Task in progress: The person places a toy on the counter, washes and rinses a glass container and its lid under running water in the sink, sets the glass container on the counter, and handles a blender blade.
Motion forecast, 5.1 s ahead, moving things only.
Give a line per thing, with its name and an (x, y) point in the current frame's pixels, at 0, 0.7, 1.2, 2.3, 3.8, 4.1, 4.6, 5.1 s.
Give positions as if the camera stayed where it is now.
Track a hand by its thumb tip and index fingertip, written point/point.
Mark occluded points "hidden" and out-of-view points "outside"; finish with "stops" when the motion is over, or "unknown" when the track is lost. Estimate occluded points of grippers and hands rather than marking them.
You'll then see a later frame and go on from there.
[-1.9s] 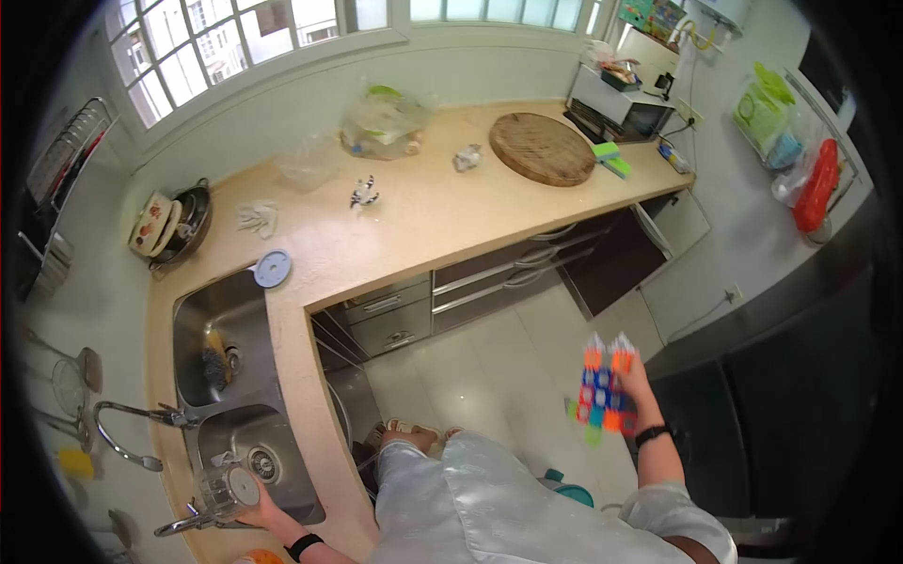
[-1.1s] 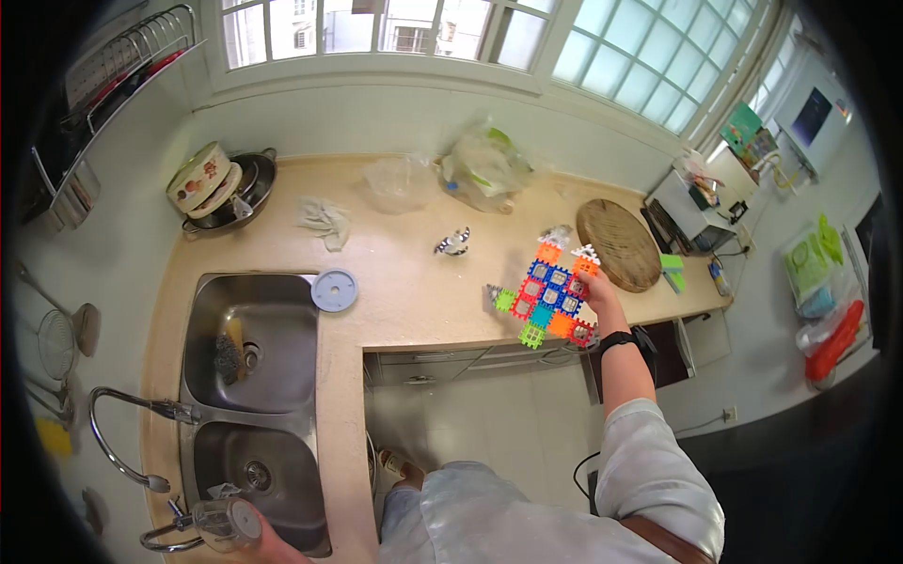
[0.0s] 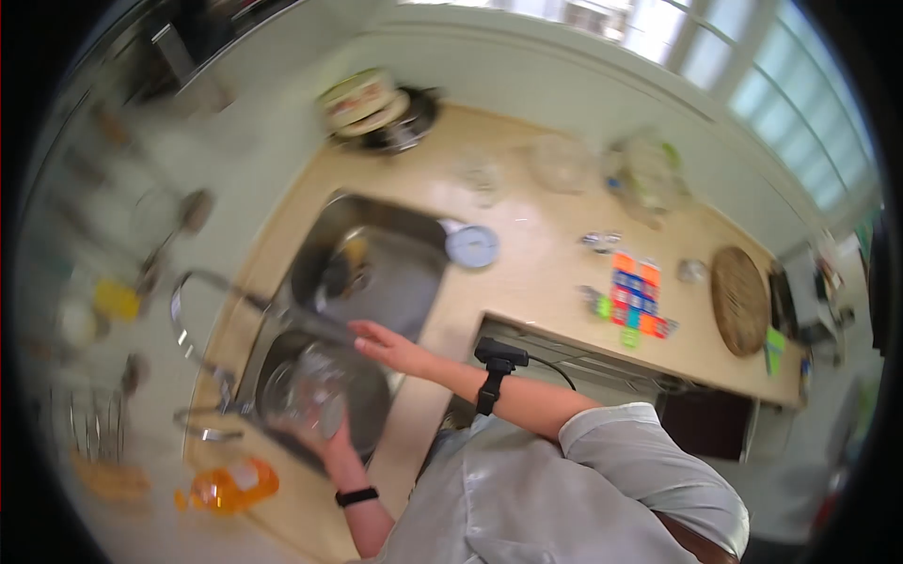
clear glass container: (309, 396) (281, 399) (277, 394) (269, 414) (278, 404) (283, 403) (283, 402) (296, 399)
gray dishcloth: hidden (283, 408) (279, 393) (262, 392) (272, 389) (285, 390) (279, 351) (284, 401)
left hand: (275, 419)/(299, 382) (259, 412)/(280, 385) (250, 412)/(269, 381) (242, 421)/(262, 397) (252, 417)/(267, 398) (246, 416)/(271, 388) (276, 427)/(283, 395) (298, 416)/(277, 394)
right hand: (357, 343)/(349, 326) (299, 428)/(273, 396) (291, 409)/(273, 376) (266, 406)/(250, 374) (265, 377)/(264, 362) (273, 364)/(265, 367) (276, 347)/(278, 339) (282, 404)/(280, 395)

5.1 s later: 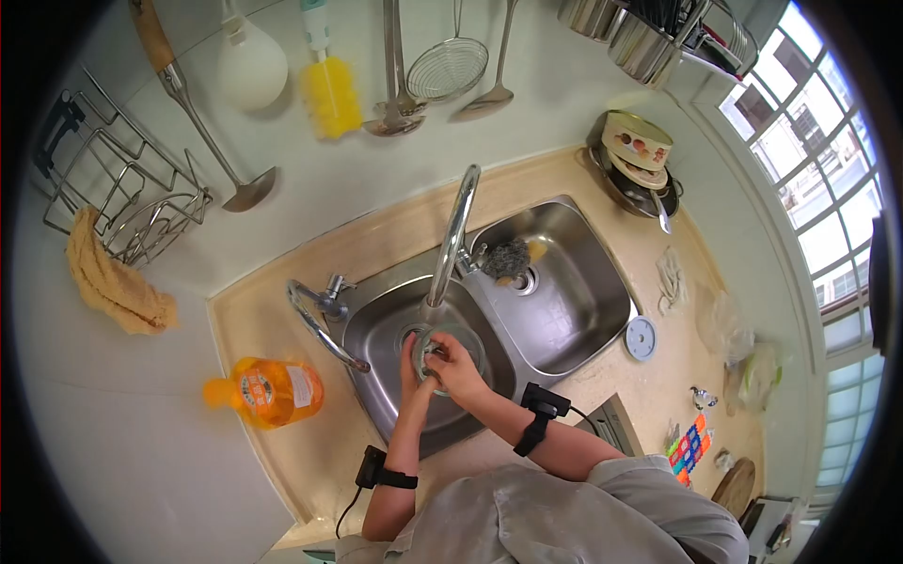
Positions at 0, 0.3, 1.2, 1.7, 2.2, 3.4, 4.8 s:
gray dishcloth: (427, 352) (444, 352) (448, 375) (422, 356) (419, 352) (437, 363) (422, 347)
left hand: (434, 378)/(415, 336) (437, 382)/(426, 337) (415, 350)/(408, 336) (389, 351)/(429, 332) (389, 353)/(427, 332) (408, 349)/(419, 336) (419, 369)/(422, 335)
right hand: (426, 356)/(424, 343) (442, 382)/(442, 374) (448, 354)/(440, 344) (468, 345)/(430, 337) (444, 378)/(426, 350) (445, 371)/(432, 345) (438, 395)/(426, 367)

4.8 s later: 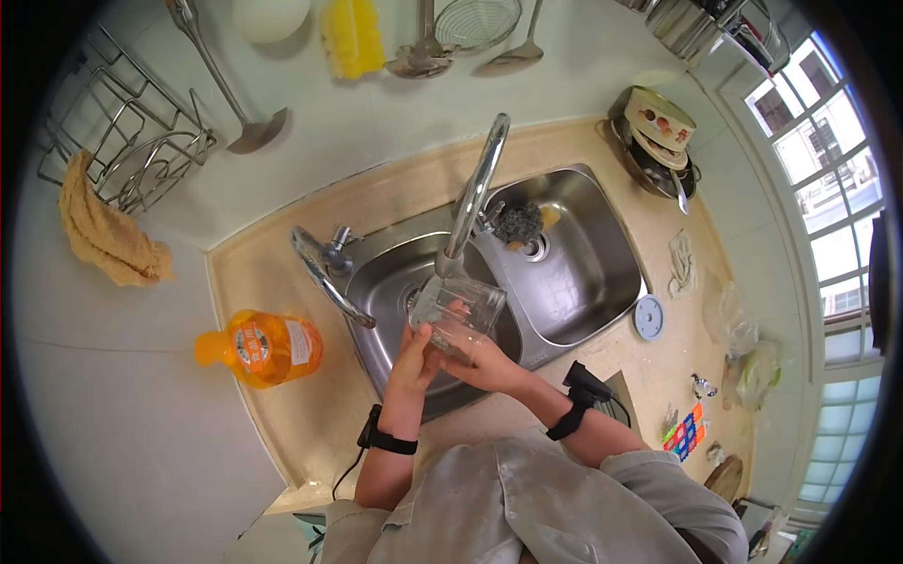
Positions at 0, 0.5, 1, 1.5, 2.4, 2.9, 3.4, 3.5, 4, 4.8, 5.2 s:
clear glass container: (457, 313) (444, 312) (451, 321) (448, 318) (463, 341) (443, 332) (441, 321) (449, 321) (447, 315) (459, 324) (454, 323)
gray dishcloth: (432, 305) (444, 328) (463, 336) (434, 340) (445, 336) (455, 329) (472, 329) (472, 335) (459, 321) (477, 346) (484, 330)
left hand: (427, 327)/(431, 292) (408, 323)/(425, 299) (452, 350)/(417, 289) (404, 319)/(436, 305) (405, 327)/(446, 315) (389, 323)/(433, 310) (394, 322)/(432, 306) (399, 322)/(434, 307) (419, 321)/(430, 296) (423, 320)/(451, 311) (462, 356)/(423, 306)
right hand: (445, 357)/(434, 326) (455, 351)/(438, 325) (467, 310)/(456, 306) (456, 355)/(447, 317) (438, 359)/(438, 347) (488, 363)/(467, 347) (487, 351)/(484, 342) (481, 360)/(481, 349) (464, 351)/(464, 335) (478, 363)/(473, 349) (486, 333)/(479, 336)

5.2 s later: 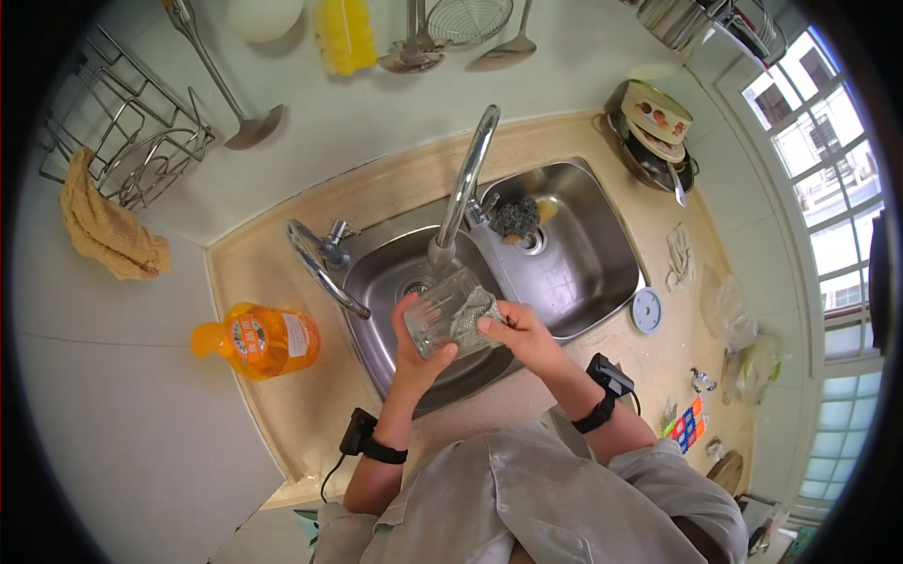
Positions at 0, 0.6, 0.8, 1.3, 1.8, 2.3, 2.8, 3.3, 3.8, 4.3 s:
clear glass container: (447, 313) (457, 321) (452, 312) (448, 318) (455, 357) (436, 356) (420, 308) (430, 282) (439, 287) (445, 303)
gray dishcloth: (476, 319) (470, 328) (476, 319) (476, 316) (472, 323) (482, 262) (473, 279) (454, 344) stops
chrome faucet lever: (488, 206) (488, 206) (488, 206) (488, 206) (488, 206) (483, 229) (476, 214) stops
left hand: (455, 346)/(417, 297) (420, 314)/(448, 307) (445, 336)/(426, 296) (401, 305)/(435, 293) (428, 312)/(447, 309) (398, 333)/(410, 335) (373, 303)/(384, 312) (397, 277)/(418, 270) (402, 284)/(403, 274) (420, 274)/(440, 278)
right hand: (479, 323)/(473, 326) (479, 343)/(475, 343) (481, 324)/(474, 324) (490, 310)/(473, 306) (472, 313)/(459, 316) (481, 263)/(493, 243) (458, 287)/(468, 259) (468, 272)/(452, 276) (473, 259)/(464, 273) (465, 263)/(466, 279)

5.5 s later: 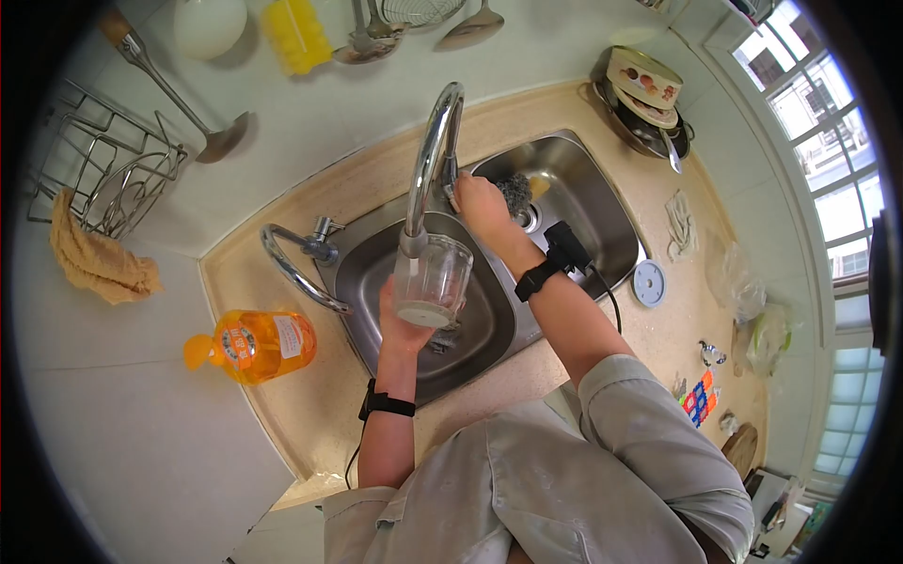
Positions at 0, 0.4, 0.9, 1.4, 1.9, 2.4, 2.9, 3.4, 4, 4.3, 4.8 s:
clear glass container: (432, 281) (429, 278) (425, 276) (425, 275) (423, 273) (402, 273) (437, 265) (439, 264) (426, 279) (419, 281) (407, 282)
left hand: (388, 275)/(427, 261) (384, 274)/(422, 258) (380, 274)/(419, 257) (380, 275)/(418, 255) (379, 273)/(412, 255) (375, 279)/(361, 258) (426, 257)/(391, 234) (405, 239)/(414, 242) (381, 250)/(397, 246) (364, 262)/(403, 255) (362, 269)/(409, 250)
right hand: (457, 187)/(463, 188) (457, 187)/(463, 188) (457, 188)/(462, 188) (460, 187)/(461, 189) (454, 191)/(461, 184) (412, 233)/(404, 230) (469, 218)/(426, 240) (478, 231)/(455, 232) (418, 265)/(445, 224) (436, 237)/(425, 232) (391, 265)/(381, 229)

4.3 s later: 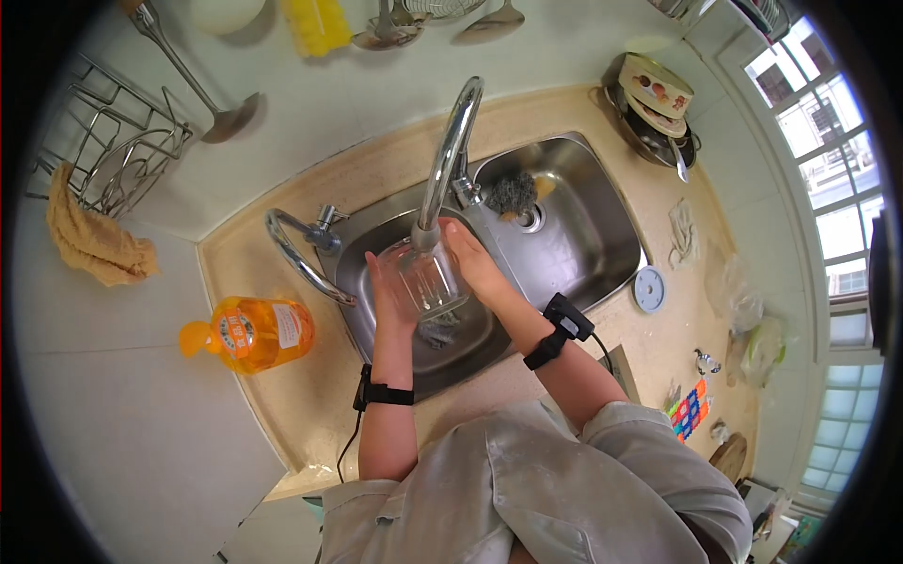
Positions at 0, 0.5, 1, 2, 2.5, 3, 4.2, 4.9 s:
clear glass container: (425, 275) (412, 276) (412, 279) (420, 252) (429, 255) (445, 250) (420, 270) (442, 279)
left hand: (369, 253)/(408, 247) (367, 260)/(414, 243) (375, 259)/(411, 237) (379, 242)/(392, 226) (429, 252)/(398, 226) (424, 219)/(426, 207) (374, 264)/(401, 249) (407, 291)/(406, 252)
right hand: (444, 231)/(432, 226) (397, 258)/(389, 221) (399, 256)/(408, 213) (455, 215)/(448, 231) (451, 228)/(423, 230) (468, 251)/(441, 258) (449, 260)/(448, 258) (485, 273)/(457, 262)

